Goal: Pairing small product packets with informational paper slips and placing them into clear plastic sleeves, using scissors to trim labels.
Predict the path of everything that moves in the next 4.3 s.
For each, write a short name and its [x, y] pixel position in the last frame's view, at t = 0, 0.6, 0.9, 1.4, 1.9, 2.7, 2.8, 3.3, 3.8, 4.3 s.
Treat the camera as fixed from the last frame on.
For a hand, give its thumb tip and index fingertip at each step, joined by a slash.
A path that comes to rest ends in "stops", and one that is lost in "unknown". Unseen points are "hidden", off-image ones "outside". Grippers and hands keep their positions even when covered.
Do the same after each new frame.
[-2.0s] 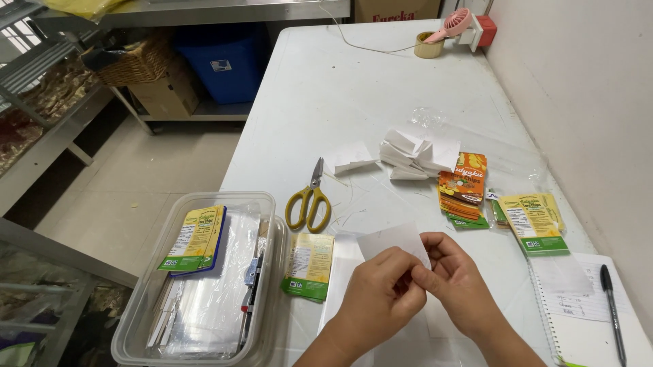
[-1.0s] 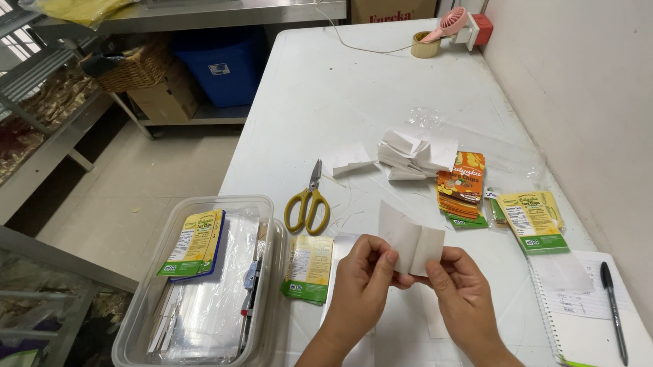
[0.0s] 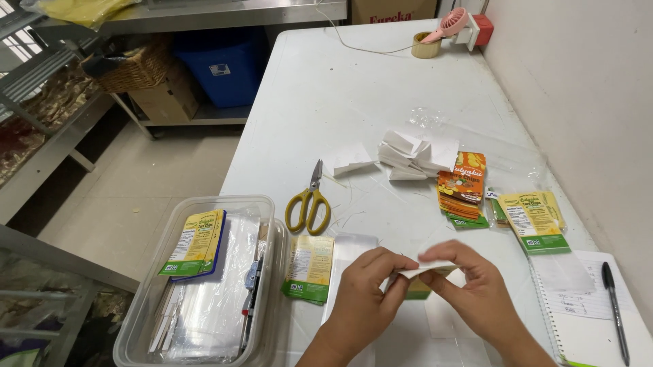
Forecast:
yellow and green sticker label: [420, 277] [429, 277] [436, 277] [450, 298] [449, 298] [449, 299] [448, 299] [448, 299] [449, 301] [450, 304]
left hand: [402, 272]/[415, 267] [412, 267]/[409, 267] [415, 275]/[416, 273] [428, 310]/[435, 292] [430, 311]/[436, 293] [430, 308]/[432, 281] [432, 308]/[430, 279] [432, 310]/[431, 276] stops
right hand: [425, 274]/[421, 262] [440, 265]/[443, 273] [446, 272]/[462, 253] [462, 310]/[461, 282] [463, 310]/[461, 284] [462, 311]/[460, 282] [463, 311]/[460, 282] [463, 309]/[456, 277] [461, 311]/[455, 280] [439, 278]/[450, 279]

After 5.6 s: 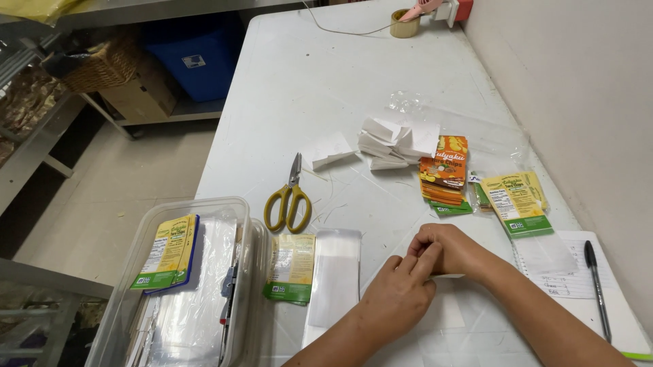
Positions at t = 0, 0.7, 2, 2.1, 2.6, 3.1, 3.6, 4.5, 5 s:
yellow and green sticker label: hidden hidden [430, 292] [429, 290] [431, 290] [522, 205] [521, 188] [531, 182] [504, 182]
clear plastic sleeve with white slip: [449, 321] [449, 321] [431, 292] [430, 292] [442, 296] [530, 218] [527, 196] [541, 182] [507, 182]
white label backing paper: [447, 275] [447, 276] [331, 150] [337, 149] [326, 153] stops
stack of labelled plastic sleeves: [520, 210] [520, 210] [520, 210] [520, 210] [520, 210] [520, 210] [527, 196] [539, 183] [507, 185]
left hand: [420, 287]/[417, 292] [423, 287]/[421, 290] [308, 168]/[318, 153] [321, 165]/[324, 151] [358, 218]/[364, 202] [337, 261]/[343, 245] [343, 276]/[347, 258] [340, 287]/[342, 271] [337, 292]/[341, 275]
right hand: [421, 266]/[415, 262] [418, 262]/[420, 259] [425, 299]/[419, 233] [432, 301]/[426, 224] [433, 283]/[419, 219] [541, 191]/[540, 175] [500, 219]/[548, 175] [472, 201]/[547, 152] [462, 206]/[515, 169]

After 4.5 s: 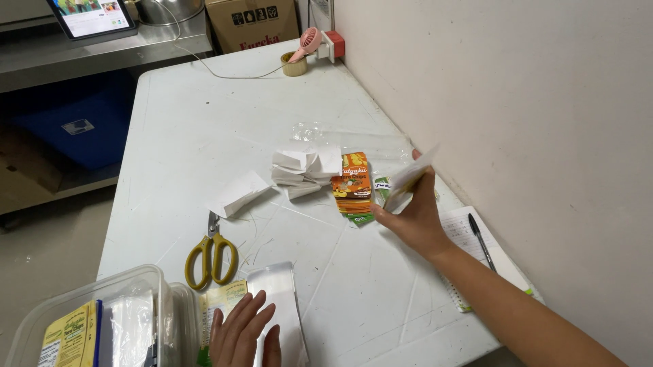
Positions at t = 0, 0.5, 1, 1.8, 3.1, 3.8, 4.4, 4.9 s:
yellow and green sticker label: [406, 181] [390, 186] [412, 169] [421, 201] stops
clear plastic sleeve with white slip: [408, 180] [390, 186] [413, 174] [427, 207] stops
stack of labelled plastic sleeves: [408, 181] [390, 188] [412, 174] [427, 207] stops
clear plastic sleeve with white slip: [283, 311] [283, 311] [283, 311] [264, 336] [277, 315] [338, 291] [335, 300] [335, 300]
left hand: [276, 325]/[273, 308] [274, 331]/[273, 312] [260, 328]/[251, 305] [274, 342]/[250, 319] [289, 321]/[291, 330] [248, 337]/[221, 317] [247, 329]/[232, 324] [253, 331]/[226, 308]
right hand: [373, 208]/[416, 154] [369, 214]/[400, 173] [403, 198]/[430, 158] [311, 338]/[298, 292] [325, 299]/[322, 279] [362, 274]/[355, 236] [363, 285]/[353, 254] [361, 287]/[349, 258]

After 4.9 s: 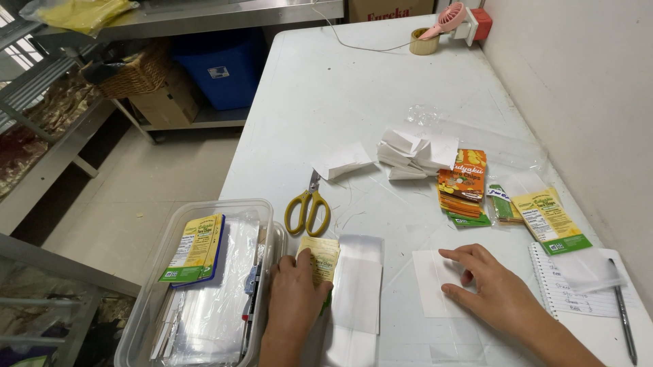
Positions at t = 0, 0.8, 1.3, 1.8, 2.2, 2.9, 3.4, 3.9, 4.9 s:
yellow-handled scissors: [310, 204] [310, 204] [310, 204] [310, 204] [310, 204] [310, 204] [310, 204] [310, 204] [300, 180]
yellow and green sticker label: [321, 260] [320, 260] [316, 247] [347, 233] [380, 214] [396, 219] [383, 210] [405, 208] [436, 203]
stack of yellow and green labels: [319, 262] [318, 265] [316, 271] [292, 280] [292, 280] [325, 255] [299, 270] stops
left hand: [327, 287]/[309, 259] [309, 267]/[300, 242] [299, 259]/[306, 255] [329, 239]/[338, 228] [341, 233]/[347, 216] [302, 272]/[305, 230] [341, 211]/[346, 204] [362, 211]/[362, 204] [300, 205]/[292, 191]
right hand: [446, 288]/[440, 255] [439, 290]/[431, 258] [418, 295]/[408, 261] [389, 247]/[373, 232] [393, 222]/[396, 206] [410, 223]/[407, 213] [403, 220]/[403, 204] [375, 206]/[382, 186] [402, 203]/[416, 194]

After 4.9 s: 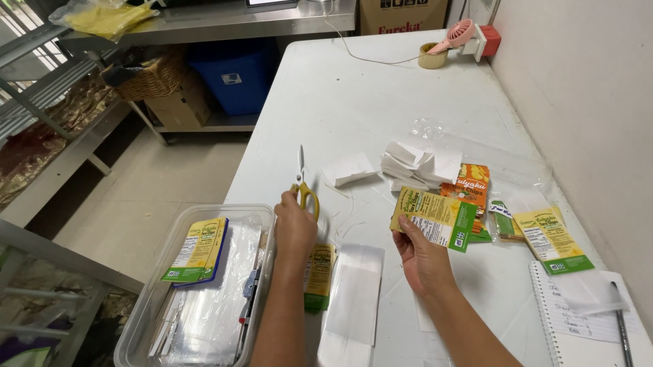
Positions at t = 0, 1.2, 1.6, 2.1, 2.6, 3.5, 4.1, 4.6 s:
yellow-handled scissors: [303, 189] hidden hidden hidden hidden [376, 274] stops
yellow and green sticker label: [434, 218] [421, 222] [427, 226] [422, 229] [423, 221] [432, 222] stops
right hand: [401, 216]/[416, 207] [392, 220]/[398, 219] [400, 225]/[400, 225] [396, 228]/[396, 229] [390, 225]/[400, 215] [399, 227]/[405, 213] stops

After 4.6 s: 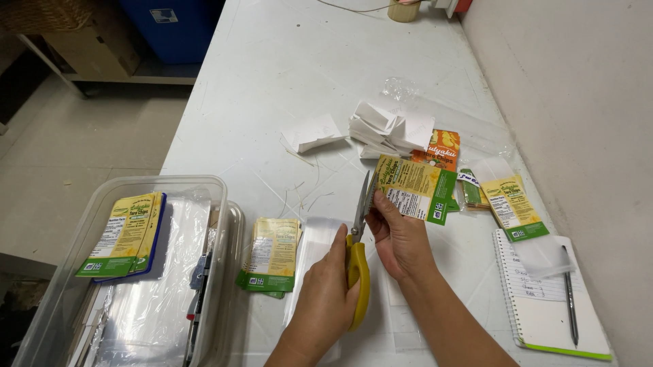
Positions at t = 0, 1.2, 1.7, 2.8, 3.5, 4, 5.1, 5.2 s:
yellow-handled scissors: [357, 247] [354, 242] [355, 243] [305, 195] [283, 201] stops
yellow and green sticker label: [414, 190] [404, 192] [404, 193] [395, 188] [385, 187] [411, 248] [412, 254] [412, 254]
left hand: [358, 278]/[341, 225] [359, 274]/[341, 224] [361, 273]/[346, 226] [305, 219]/[291, 202] [350, 192]/[351, 190] [389, 220]/[393, 214] [385, 236]/[388, 235] [385, 236]/[388, 234]
right hand: [378, 195]/[386, 178] [369, 200]/[373, 186] [367, 201]/[371, 186] [370, 192]/[368, 195] [373, 188]/[362, 185] [400, 221]/[405, 207] [389, 233]/[394, 226] [390, 233]/[395, 226]

